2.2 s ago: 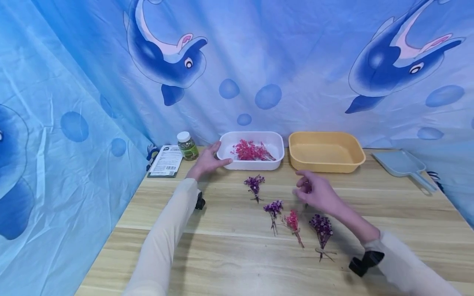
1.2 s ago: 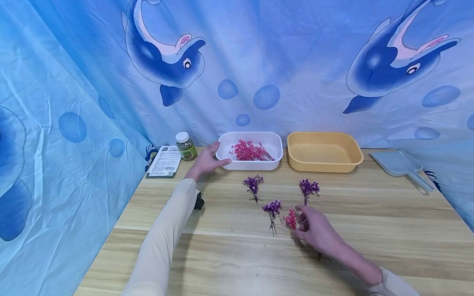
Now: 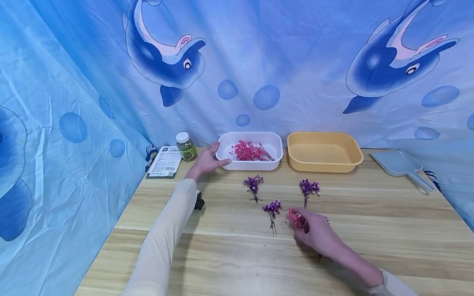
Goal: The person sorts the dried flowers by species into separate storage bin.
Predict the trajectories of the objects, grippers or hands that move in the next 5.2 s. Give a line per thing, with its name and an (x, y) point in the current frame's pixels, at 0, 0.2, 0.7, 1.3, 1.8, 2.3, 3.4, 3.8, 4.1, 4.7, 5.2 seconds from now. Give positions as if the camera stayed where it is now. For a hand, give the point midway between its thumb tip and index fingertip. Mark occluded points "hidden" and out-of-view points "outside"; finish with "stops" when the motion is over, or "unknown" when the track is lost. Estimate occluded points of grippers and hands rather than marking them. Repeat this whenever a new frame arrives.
pink dried flower sprig: (296, 219) (299, 213) (294, 194) (282, 162) (265, 146) (262, 145) hidden hidden hidden hidden hidden
right hand: (290, 223) (293, 217) (290, 198) (278, 166) (262, 148) (258, 145) (298, 149) (325, 156) (342, 154) (355, 152) (351, 153)

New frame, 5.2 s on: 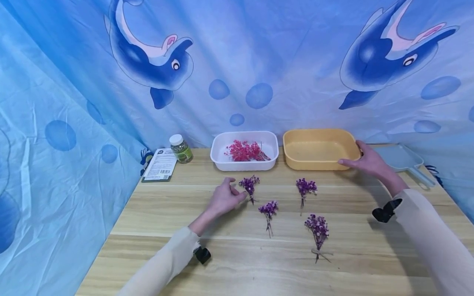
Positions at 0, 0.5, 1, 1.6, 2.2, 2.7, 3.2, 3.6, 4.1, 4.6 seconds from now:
purple dried flower sprig: (250, 185) (250, 185) (250, 184) (251, 185) (254, 186) (257, 180) (269, 172) (289, 161) (299, 149) (307, 144)
left hand: (236, 188) (242, 187) (246, 184) (247, 186) (248, 188) (253, 182) (267, 173) (285, 163) (296, 151) (304, 145)

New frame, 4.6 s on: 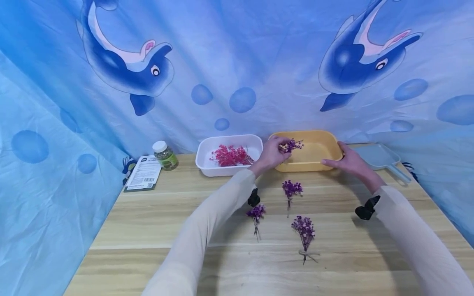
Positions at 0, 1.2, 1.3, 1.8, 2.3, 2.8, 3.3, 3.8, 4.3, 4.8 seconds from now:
purple dried flower sprig: (290, 146) (299, 156) stops
purple dried flower sprig: (291, 190) (291, 190) (291, 190) (291, 190) (291, 190) (294, 189) (294, 189) (293, 189) (294, 182) (296, 168)
left hand: (288, 147) (291, 147) (290, 148) (288, 175) (289, 184) (293, 187) (292, 191) (289, 190) (290, 183) (292, 169)

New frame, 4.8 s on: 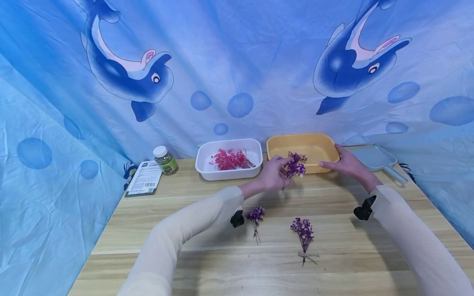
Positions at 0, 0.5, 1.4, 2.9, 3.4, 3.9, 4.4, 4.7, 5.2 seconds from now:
purple dried flower sprig: (293, 169) (295, 152) (293, 144) (291, 155) stops
left hand: (289, 171) (291, 151) (288, 144) (285, 142) (276, 153) (258, 174) (251, 192) (249, 202) (254, 213)

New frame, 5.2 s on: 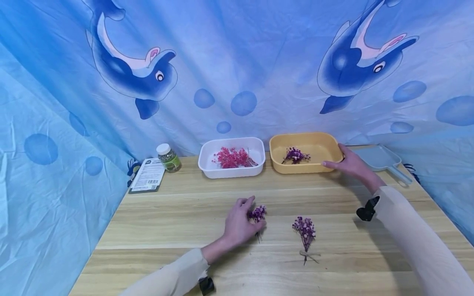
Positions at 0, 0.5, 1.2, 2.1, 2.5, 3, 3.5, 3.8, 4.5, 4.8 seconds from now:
purple dried flower sprig: (258, 215) (259, 215) (258, 213) (277, 180) (288, 165) (300, 152) (307, 146) (312, 146) (312, 156) (312, 156)
left hand: (256, 211) (258, 213) (256, 214) (278, 180) (289, 165) (299, 149) (306, 145) (310, 147) (316, 150) (314, 153)

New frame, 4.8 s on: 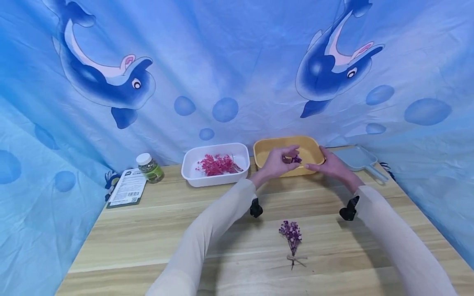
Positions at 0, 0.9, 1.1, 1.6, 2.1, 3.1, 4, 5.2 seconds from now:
purple dried flower bunch tied with twine: (291, 234) (291, 234) (291, 234) (291, 234) (292, 229) (286, 207) (282, 167) (275, 147)
left hand: (296, 156) (283, 213) (285, 225) (291, 235) (287, 232) (282, 210) (279, 170) (271, 146)

